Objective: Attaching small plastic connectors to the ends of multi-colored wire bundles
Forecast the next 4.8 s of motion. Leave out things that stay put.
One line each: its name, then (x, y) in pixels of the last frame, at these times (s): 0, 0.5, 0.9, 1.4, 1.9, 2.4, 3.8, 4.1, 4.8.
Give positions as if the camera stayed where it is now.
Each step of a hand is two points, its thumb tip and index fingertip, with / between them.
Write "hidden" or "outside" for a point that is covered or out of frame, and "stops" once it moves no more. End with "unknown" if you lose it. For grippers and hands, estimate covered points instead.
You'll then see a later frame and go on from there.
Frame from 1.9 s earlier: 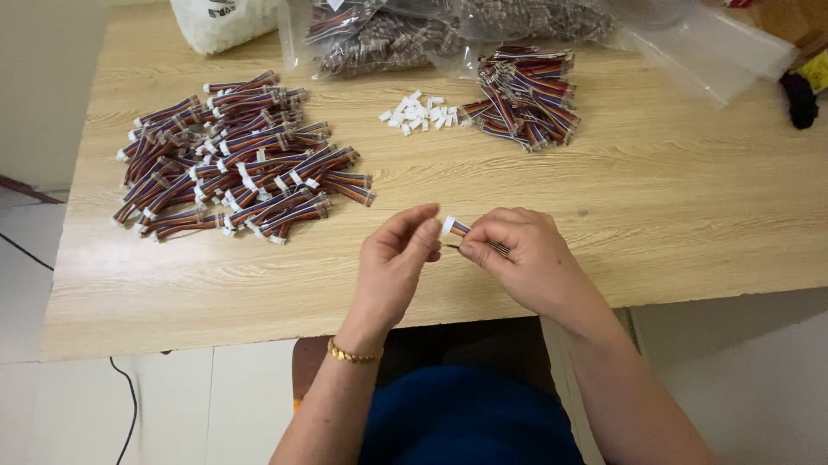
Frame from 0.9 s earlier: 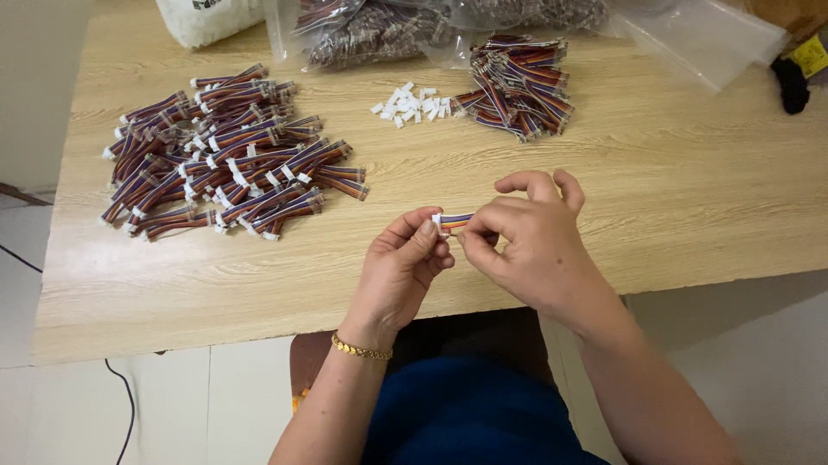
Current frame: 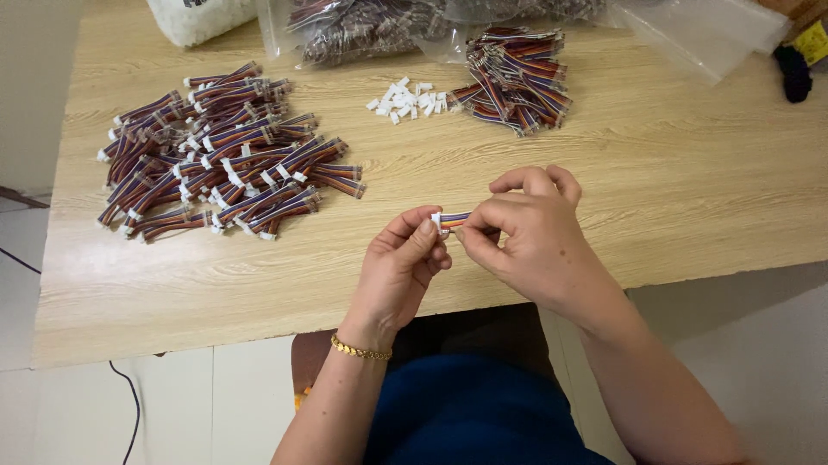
multi-colored wire bundle with white connector: (466, 221) (463, 222) (457, 219) (453, 217) (447, 209) (432, 196) hidden hidden hidden
multi-colored wire bundle: hidden hidden hidden hidden hidden hidden (540, 92) (568, 75) (594, 143)
left hand: (433, 226)/(439, 213) (430, 230)/(435, 215) (430, 223)/(433, 210) (427, 223)/(428, 209) (427, 215)/(426, 203) (411, 203)/(413, 190) (233, 156)/(217, 146) (285, 129)/(272, 106) (572, 146)/(574, 143)
right hand: (463, 232)/(476, 248) (461, 231)/(476, 245) (457, 229)/(462, 238) (453, 226)/(454, 235) (443, 216)/(445, 224) (431, 206)/(435, 212) (561, 97)/(563, 104) (600, 86)/(604, 74) (655, 124)/(627, 113)

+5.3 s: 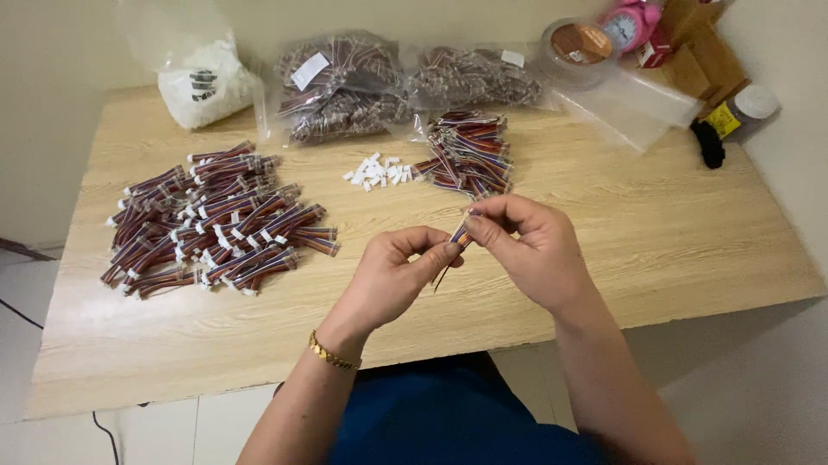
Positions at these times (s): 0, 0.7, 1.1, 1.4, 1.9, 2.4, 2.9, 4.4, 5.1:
multi-colored wire bundle: (457, 240) (440, 227) (441, 240) (438, 240) (423, 251) (420, 259) (417, 229) (410, 243) (411, 219)
left hand: (454, 248)/(461, 249) (419, 242)/(425, 251) (412, 261)/(417, 267) (409, 260)/(417, 265) (415, 253)/(417, 257) (399, 259)/(406, 261) (406, 229)/(405, 213) (389, 230)/(397, 230) (369, 189)/(368, 183)
right hand: (471, 220)/(469, 209) (451, 214)/(452, 193) (461, 215)/(459, 200) (461, 222)/(461, 205) (421, 248)/(423, 236) (423, 256)/(435, 259) (413, 232)/(411, 238) (398, 243)/(398, 252) (403, 217)/(404, 222)

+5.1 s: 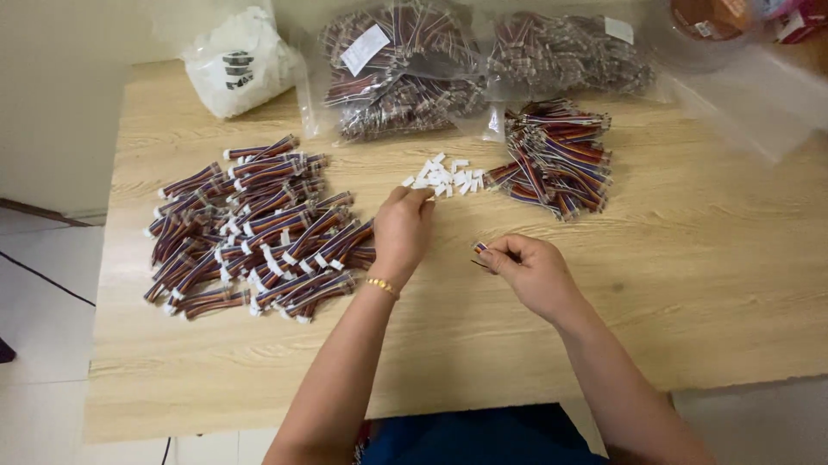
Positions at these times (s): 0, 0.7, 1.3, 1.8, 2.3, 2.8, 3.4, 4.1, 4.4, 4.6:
multi-colored wire bundle: (492, 254) (487, 251) (495, 319) (504, 355) (506, 345) (506, 342) (493, 353) (494, 358) stops
small white plastic connector: (430, 198) (445, 243) (466, 300) (453, 319) (469, 357) (479, 362) (452, 323) (459, 326) stops
left hand: (432, 203)/(431, 195) (443, 218)/(445, 203) (459, 310)/(462, 288) (462, 333)/(452, 295) (473, 357)/(475, 327) (486, 365)/(487, 329) (443, 329)/(456, 294) (447, 334)/(462, 297) stops
right hand: (482, 252)/(482, 258) (481, 248)/(482, 254) (485, 316)/(487, 323) (497, 353)/(498, 362) (499, 346)/(497, 352) (499, 343)/(498, 349) (487, 355)/(489, 364) (488, 362)/(491, 374) (495, 363)/(495, 375) (494, 367)/(495, 376)

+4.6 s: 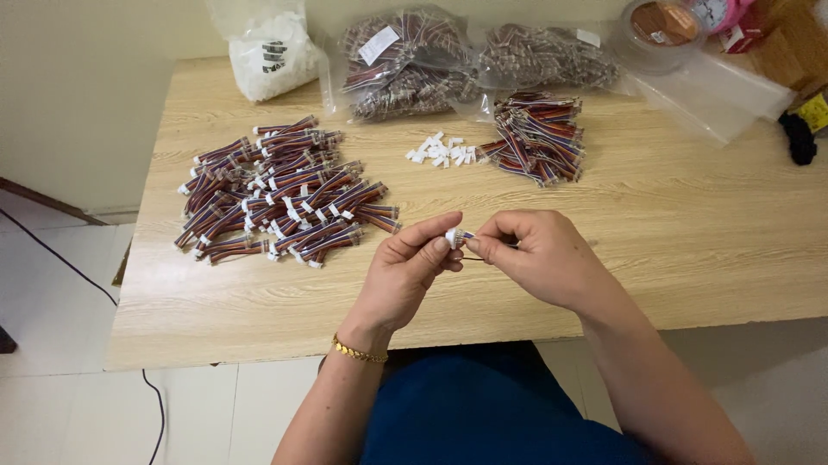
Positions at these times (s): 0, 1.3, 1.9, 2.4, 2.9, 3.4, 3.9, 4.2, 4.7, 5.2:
multi-colored wire bundle: (481, 242) (488, 246) (487, 245) (489, 253) (502, 262) (503, 271) (510, 277) (506, 268) (498, 259) (500, 277)
small white plastic connector: (453, 238) (452, 239) (452, 238) (453, 243) (464, 251) (465, 255) (471, 263) (469, 261) (466, 255) (470, 272)
left hand: (444, 242)/(453, 217) (445, 240)/(453, 219) (447, 241)/(453, 218) (446, 245)/(453, 224) (458, 254)/(464, 231) (458, 259)/(464, 236) (468, 268)/(470, 242) (466, 266)/(469, 246) (463, 258)/(465, 240) (468, 276)/(472, 260)
right hand: (477, 244)/(479, 254) (475, 244)/(483, 257) (477, 248)/(477, 254) (478, 254)/(480, 261) (489, 264)/(488, 268) (485, 269)/(492, 276) (497, 276)/(498, 281) (496, 272)/(495, 275) (489, 259)/(491, 266) (485, 280)/(487, 285)

